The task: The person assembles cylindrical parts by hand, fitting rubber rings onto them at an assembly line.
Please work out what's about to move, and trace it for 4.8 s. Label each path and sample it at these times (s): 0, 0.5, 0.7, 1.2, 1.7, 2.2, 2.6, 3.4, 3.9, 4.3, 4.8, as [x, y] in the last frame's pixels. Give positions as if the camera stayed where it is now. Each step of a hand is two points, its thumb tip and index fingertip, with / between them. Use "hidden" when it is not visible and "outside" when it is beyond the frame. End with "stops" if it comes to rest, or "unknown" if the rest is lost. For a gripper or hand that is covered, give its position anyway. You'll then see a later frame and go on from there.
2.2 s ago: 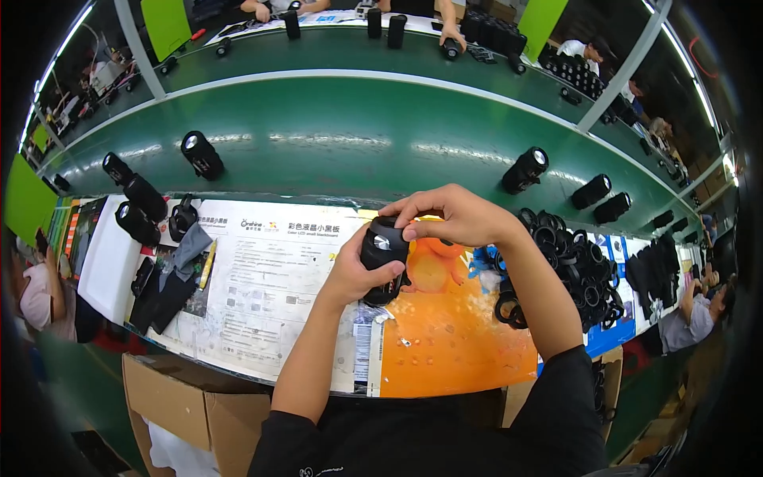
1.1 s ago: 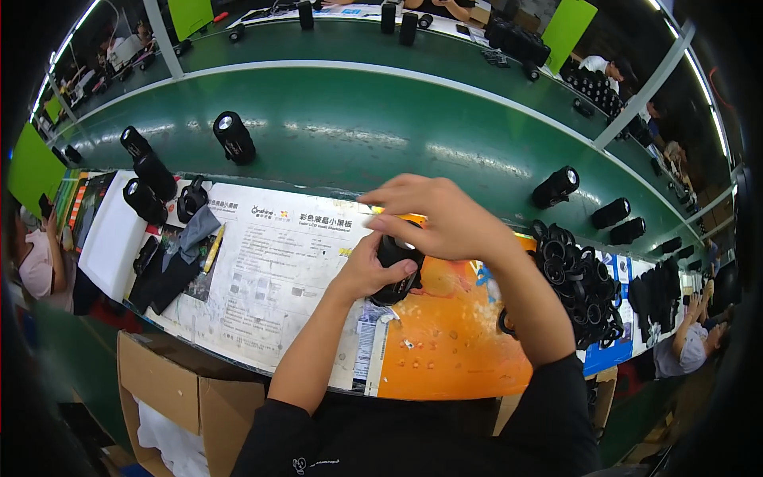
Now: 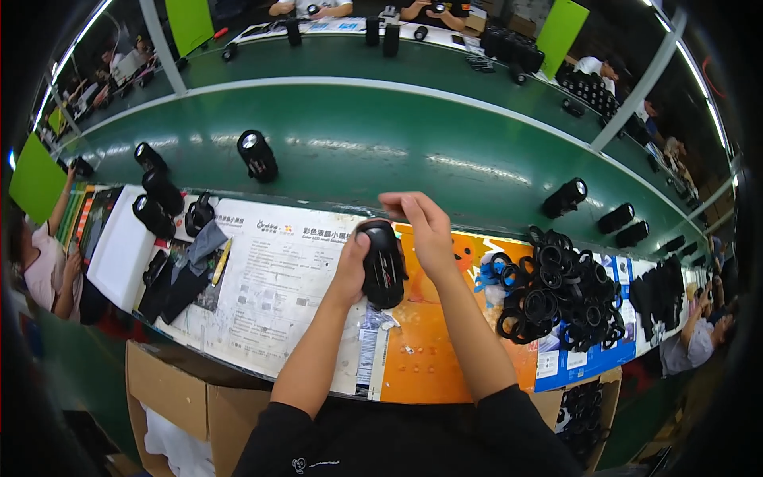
black cylindrical speaker: [383, 262] [360, 240] [370, 237] [419, 242] [448, 167] [537, 193] stops
black cylindrical speaker: [258, 156] [258, 156] [258, 156] [258, 156] [285, 151] [383, 205] [381, 248] [350, 252] [350, 250] [342, 251] [350, 254]
left hand: [364, 230]/[388, 227] [315, 221]/[360, 217] [363, 239]/[358, 210] [362, 228]/[361, 223] [303, 165]/[268, 143] [377, 200]/[354, 194] [352, 231]/[350, 217] [334, 255]/[355, 222] [358, 256]/[366, 228] [334, 238]/[346, 218] [357, 260]/[363, 227]
right hand: [407, 196]/[387, 197] [394, 245]/[385, 236] [417, 233]/[398, 233] [431, 235]/[447, 221] [446, 173]/[454, 143] [387, 269]/[423, 228] [391, 282]/[399, 259] [371, 301]/[392, 257] stops

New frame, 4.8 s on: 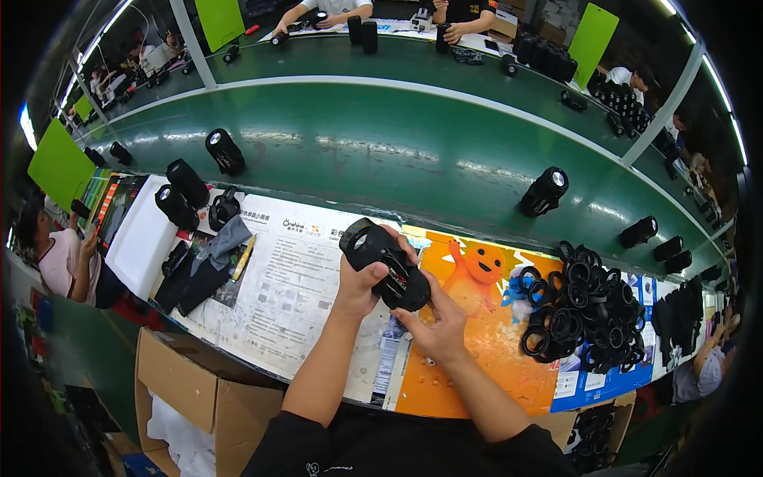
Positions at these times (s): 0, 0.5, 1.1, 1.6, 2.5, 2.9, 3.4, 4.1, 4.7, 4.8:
black cylindrical speaker: [385, 266] [392, 267] [403, 266] [396, 267] [388, 264] [391, 264] [395, 268] [390, 273] [397, 276] [393, 279]
black rubber ring: hidden [530, 280] [537, 277] [508, 273] [464, 260] [464, 260] [446, 236] [413, 245] hidden hidden
left hand: [385, 268]/[393, 234] [387, 266]/[396, 238] [397, 259]/[391, 238] [403, 257]/[396, 227] [391, 257]/[397, 233] [391, 257]/[399, 233] [412, 261]/[405, 234] [423, 267]/[419, 237] [427, 274]/[421, 244] [428, 276]/[422, 248]
right hand: [395, 310]/[420, 270] [397, 313]/[418, 271] [526, 268]/[526, 259] [515, 263]/[517, 253] [387, 308]/[412, 277] [425, 298]/[427, 275] [461, 241]/[459, 232] [433, 258]/[413, 244] [367, 233]/[365, 232] [352, 239]/[357, 244]

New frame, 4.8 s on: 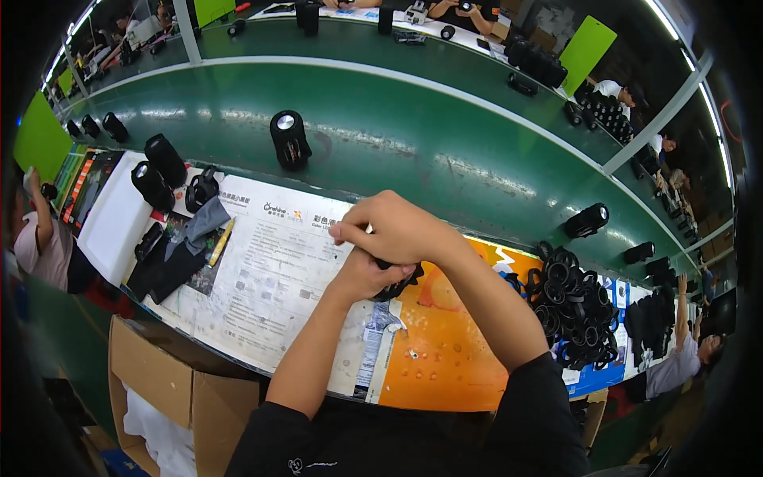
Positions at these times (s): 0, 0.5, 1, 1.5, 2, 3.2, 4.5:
black cylindrical speaker: [397, 272] [391, 246] [435, 197] [503, 168] [559, 203] stops
black cylindrical speaker: [290, 140] [290, 140] [290, 140] [340, 142] [424, 248] [389, 262] [441, 277]
black rubber ring: [509, 287] [509, 287] [509, 287] [509, 287] [509, 287] [509, 287] [488, 270]
left hand: [414, 267]/[406, 239] [372, 231]/[391, 225] [334, 183]/[328, 169] [337, 148]/[306, 124] [379, 232]/[373, 210] [366, 263]/[379, 226] [391, 260]/[385, 229]
right hand: [341, 227]/[343, 231] [415, 183]/[393, 194] [455, 183]/[463, 179] [458, 189]/[478, 159] [395, 278]/[421, 241] [379, 310]/[391, 260] [493, 271]/[495, 259]

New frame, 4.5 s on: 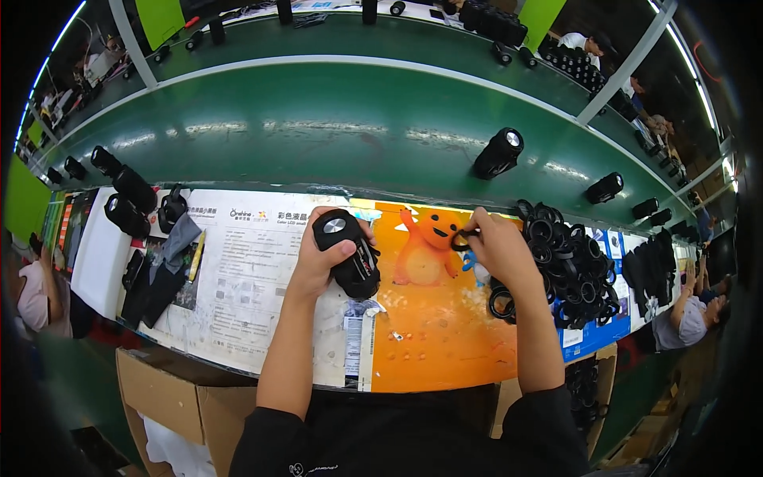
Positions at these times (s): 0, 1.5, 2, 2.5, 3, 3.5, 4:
black cylindrical speaker: [348, 253] [376, 263] [374, 263] [374, 278] [343, 229] [398, 120] [474, 139]
black rubber ring: [464, 240] [348, 236] [342, 235] hidden hidden hidden hidden
left hand: [354, 244]/[347, 214] [389, 263]/[382, 223] [394, 267]/[384, 222] [390, 272]/[376, 232] [291, 210]/[334, 195] [340, 216]/[339, 209] [344, 201]/[347, 192]
right hand: [471, 240]/[472, 228] [394, 247]/[368, 237] [385, 251]/[353, 239] [311, 233]/[315, 242] [374, 223]/[371, 215] [386, 131]/[403, 102] [591, 396]/[605, 393]

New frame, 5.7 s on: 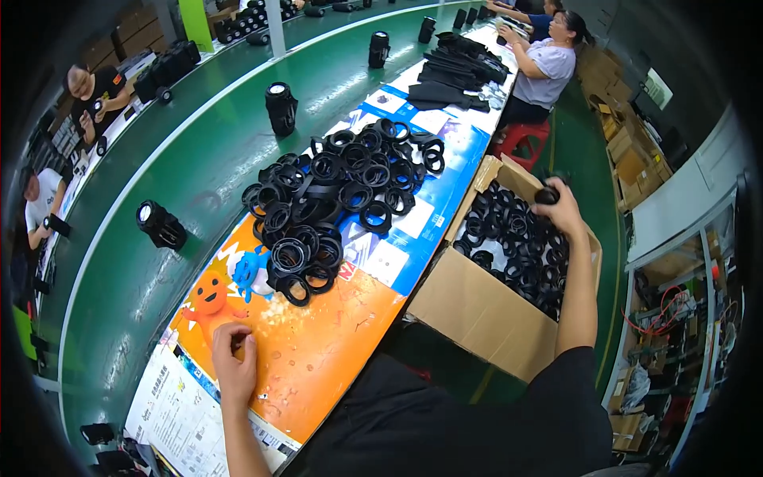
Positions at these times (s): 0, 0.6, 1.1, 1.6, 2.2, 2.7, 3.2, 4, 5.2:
handful of black rubber rings: [550, 191] [226, 274] [220, 285] [233, 289] stops
handful of black rubber rings: hidden hidden hidden hidden [501, 282] [520, 295] [513, 286] [523, 275] [370, 119]
left hand: [251, 339]/[246, 333] [193, 297]/[180, 278] [192, 261]/[207, 248] [195, 260]/[183, 246] [496, 285]/[476, 252] [527, 287]/[508, 267] [523, 273]/[504, 270] [538, 255]/[528, 253] [357, 91]/[357, 109]
right hand: [534, 211]/[545, 183] [261, 282]/[228, 276] [252, 315]/[229, 299] [496, 246]/[500, 235] [501, 302]/[529, 278] [546, 273]/[560, 280] [516, 276]/[528, 272] [543, 264]/[530, 264] [360, 91]/[376, 94]

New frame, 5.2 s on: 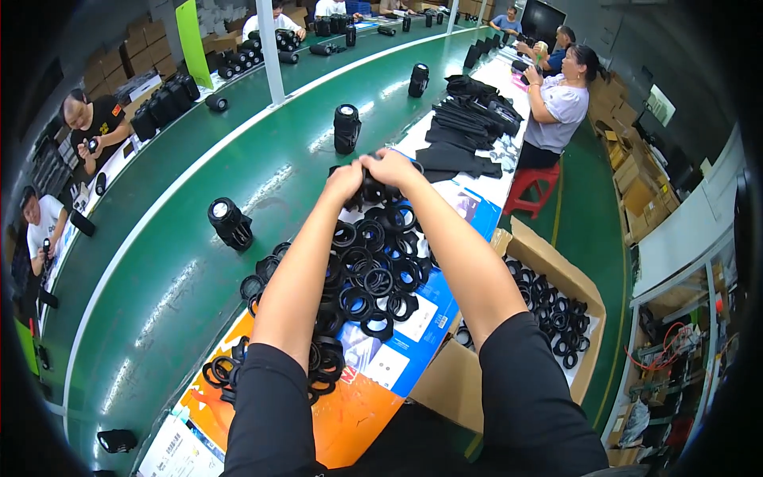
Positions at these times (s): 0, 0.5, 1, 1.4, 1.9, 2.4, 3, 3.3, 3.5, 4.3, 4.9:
handful of black rubber rings: [370, 187] [383, 198] stops
handful of black rubber rings: hidden hidden hidden [507, 308] [494, 312] [490, 324] [494, 344] [495, 348] [501, 352] [498, 345] [515, 329]
left hand: [355, 157]/[356, 173] [381, 189]/[366, 189] [356, 186]/[341, 177] [332, 188]/[319, 179] [503, 312]/[510, 296] [498, 319]/[491, 308] [498, 344]/[490, 329] [503, 347]/[497, 333] [510, 351]/[502, 335] [515, 325]/[503, 322] [535, 328]/[526, 316]
right hand: [358, 159]/[377, 157] [383, 178]/[390, 166] [531, 225]/[520, 227] [532, 297]/[548, 283] [517, 310]/[523, 297] [506, 329]/[510, 320] [516, 346]/[528, 334] [510, 349]/[518, 336] [520, 347]/[528, 341] [519, 329]/[518, 322] [541, 326]/[526, 318]

